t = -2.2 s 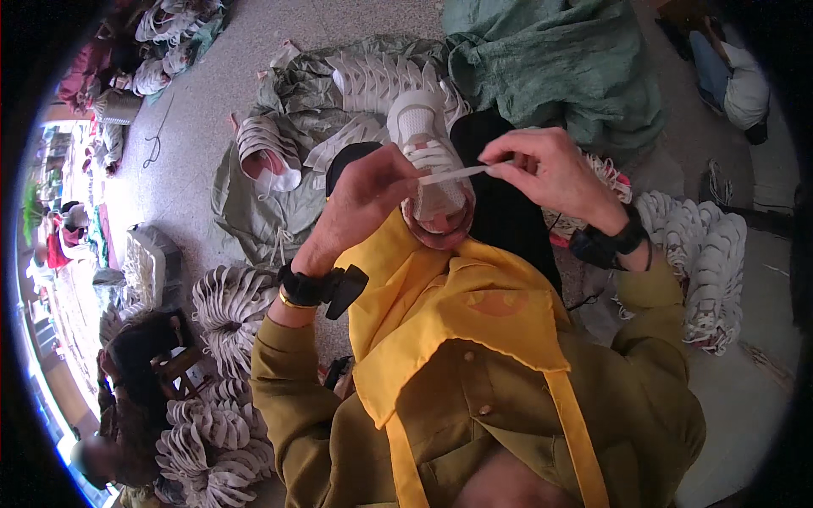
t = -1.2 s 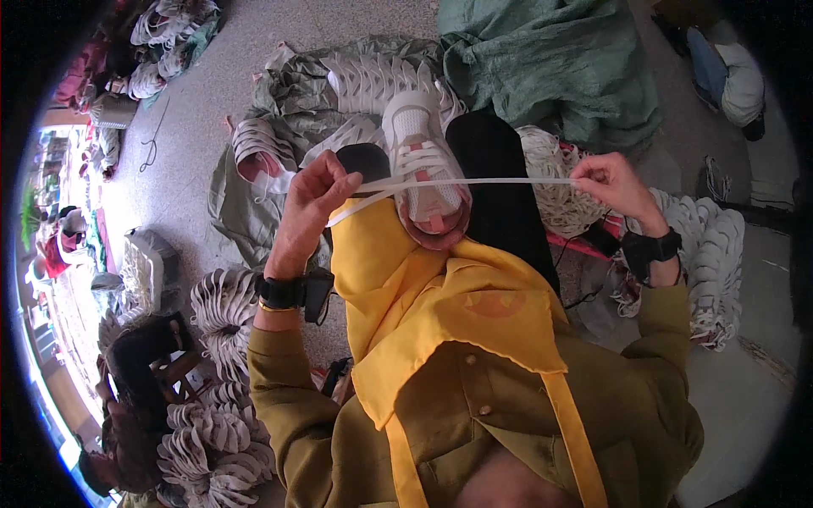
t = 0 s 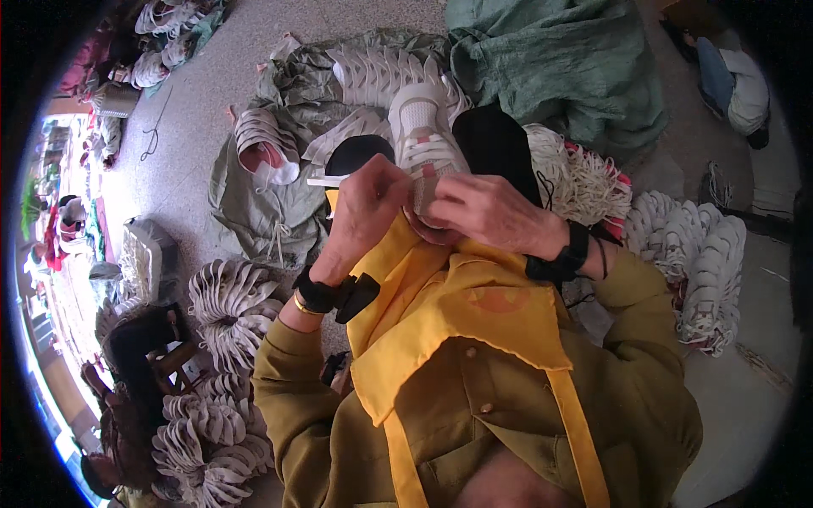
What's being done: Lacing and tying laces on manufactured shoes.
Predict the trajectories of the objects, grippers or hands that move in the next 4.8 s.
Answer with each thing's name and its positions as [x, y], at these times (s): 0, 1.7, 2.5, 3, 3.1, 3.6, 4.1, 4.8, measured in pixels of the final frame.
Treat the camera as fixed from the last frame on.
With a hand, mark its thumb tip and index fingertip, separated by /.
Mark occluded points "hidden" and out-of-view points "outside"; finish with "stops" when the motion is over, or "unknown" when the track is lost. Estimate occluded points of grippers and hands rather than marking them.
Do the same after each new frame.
flat white shoelace: [419, 168] [427, 166] [425, 160] [432, 165] [433, 165] [439, 160] [434, 164] [431, 167]
left hand: [403, 183]/[398, 183] [418, 168]/[413, 166] [423, 166]/[414, 163] [388, 174]/[384, 169] [376, 169]/[372, 166] [398, 177]/[397, 166] [394, 185]/[392, 183] [364, 190]/[359, 191]
right hand: [455, 220]/[446, 211] [455, 215]/[453, 210] [456, 167]/[451, 158] [519, 127]/[523, 135] [542, 109]/[541, 120] [688, 125]/[683, 114] [473, 167]/[468, 150] [512, 158]/[509, 152]

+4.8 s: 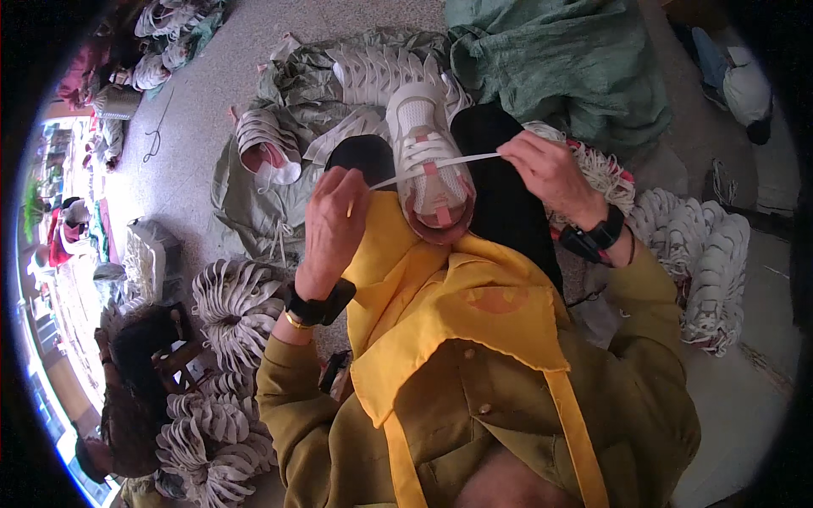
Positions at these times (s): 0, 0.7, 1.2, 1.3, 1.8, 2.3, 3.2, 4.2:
left hand: [362, 190]/[357, 191] [221, 235]/[218, 240] [213, 232]/[208, 235] [215, 218]/[211, 219] [311, 222]/[306, 226] [383, 196]/[379, 193] [387, 181]/[384, 183] [399, 179]/[393, 179]
right hand: [511, 156]/[508, 150] [626, 136]/[623, 134] [619, 131]/[618, 132] [602, 133]/[602, 137] [558, 131]/[547, 128] [466, 148]/[468, 150] [467, 162]/[472, 158] [470, 165]/[469, 150]

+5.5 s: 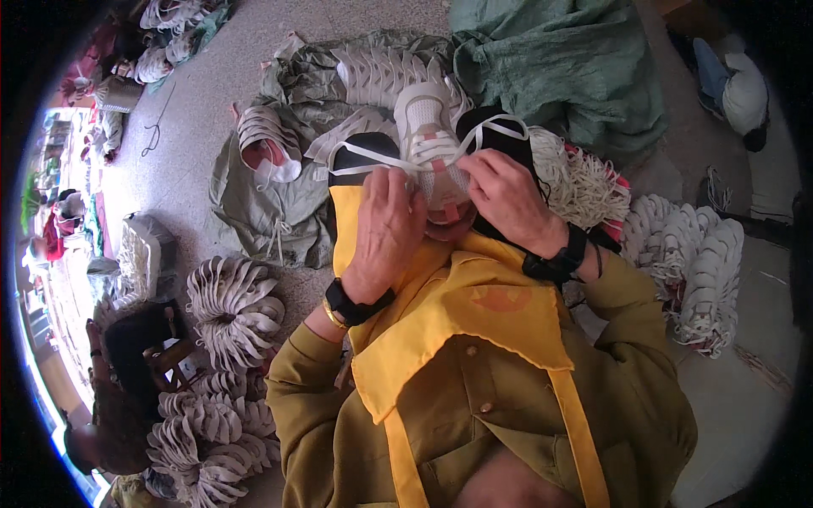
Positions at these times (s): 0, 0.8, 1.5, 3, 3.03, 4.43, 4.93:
flat white shoelace: [434, 157] [432, 150] [434, 161] [437, 173] stops
left hand: [414, 197]/[408, 182] [409, 195]/[405, 180] [406, 187]/[399, 181] [392, 204]/[387, 207] [392, 205]/[387, 206] [321, 240]/[313, 234] [390, 202]/[386, 196]
right hand: [475, 180]/[468, 165] [427, 192]/[427, 179] [511, 198]/[524, 205] [507, 212]/[514, 219] [506, 211]/[514, 218] [577, 179]/[578, 194] [492, 182]/[494, 169]

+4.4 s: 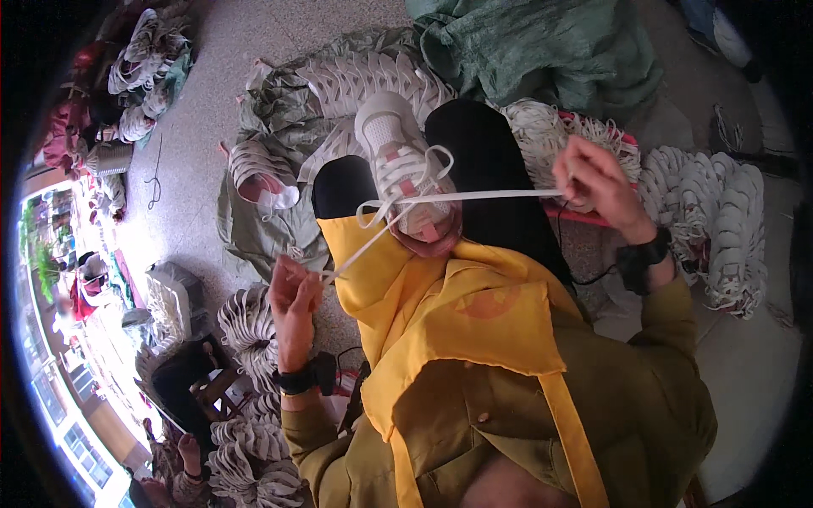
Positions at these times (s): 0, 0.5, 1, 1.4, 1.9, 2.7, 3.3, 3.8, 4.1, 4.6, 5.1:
left hand: [317, 274]/[308, 271] [375, 225]/[367, 221] [369, 218]/[356, 215] [370, 201]/[363, 203] [380, 202]/[370, 208] [389, 201]/[381, 206] [389, 218]/[367, 212] [369, 238]/[345, 225] [369, 237]/[347, 226] [366, 247]/[349, 250] [349, 246]/[343, 249]
right hand: [565, 161]/[569, 178] [471, 185]/[472, 169] [465, 191]/[476, 190] [505, 183]/[518, 188] [501, 178]/[510, 182] [510, 167]/[517, 168] [460, 179]/[453, 159] [452, 193]/[446, 164] [455, 183]/[447, 156] [484, 191]/[482, 177] [498, 176]/[495, 165]

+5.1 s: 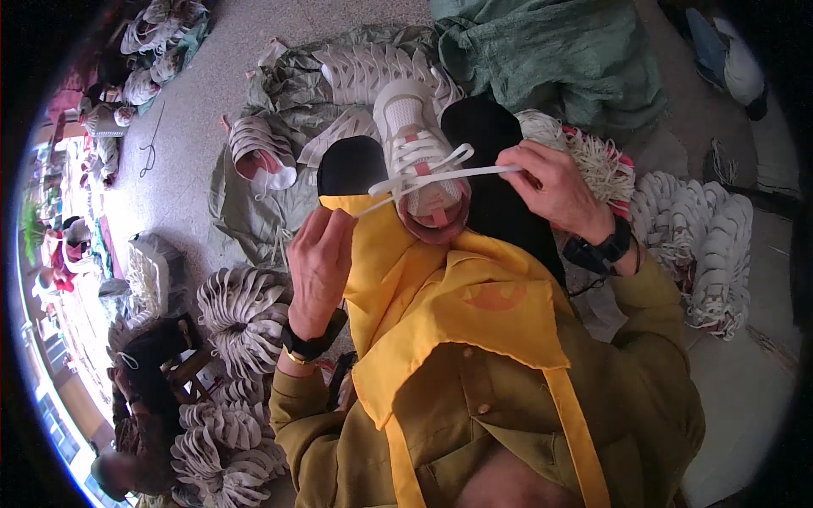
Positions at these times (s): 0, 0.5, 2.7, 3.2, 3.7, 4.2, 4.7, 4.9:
flat white shoelace: [423, 175] [422, 176] [418, 168] [408, 164] [394, 172] [412, 163] [423, 161] [425, 161]
left hand: [352, 224]/[346, 227] [316, 250]/[313, 253] [383, 204]/[371, 203] [379, 208]/[371, 205] [379, 212]/[368, 212] [380, 199]/[375, 201] [381, 201]/[380, 199] [383, 203]/[382, 200]
right hand: [506, 173]/[505, 162] [555, 168]/[549, 161] [462, 216]/[453, 214] [439, 190]/[433, 187] [413, 200]/[401, 194] [434, 175]/[424, 171] [480, 170]/[475, 162] [477, 164]/[475, 158]

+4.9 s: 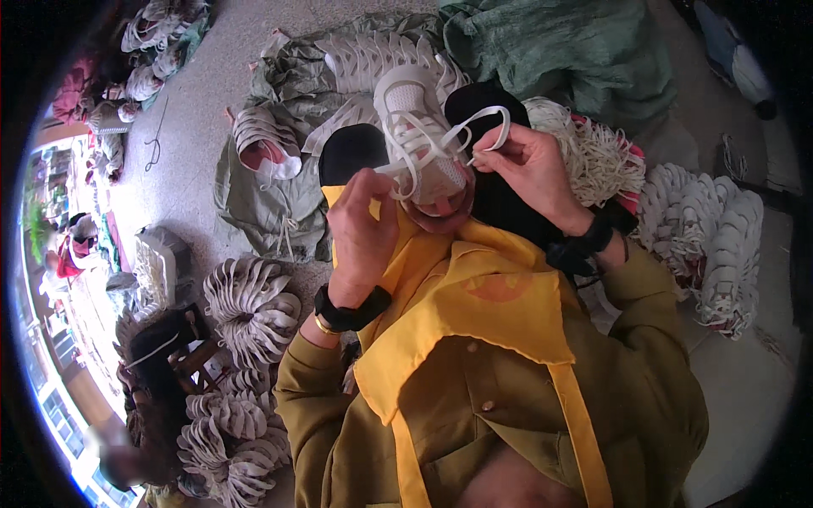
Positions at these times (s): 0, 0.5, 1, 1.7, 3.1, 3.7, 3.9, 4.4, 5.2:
flat white shoelace: [429, 149] [430, 146] [428, 148] [425, 141] [418, 138] [424, 152] [424, 154] [422, 165] [421, 161]
right hand: [482, 152]/[481, 146] [473, 156]/[474, 150] [480, 173]/[503, 167] [472, 166]/[470, 152] [424, 184]/[430, 181] [476, 130]/[474, 125] [461, 135]/[468, 129] [450, 165]/[459, 154] [456, 139]/[452, 138]

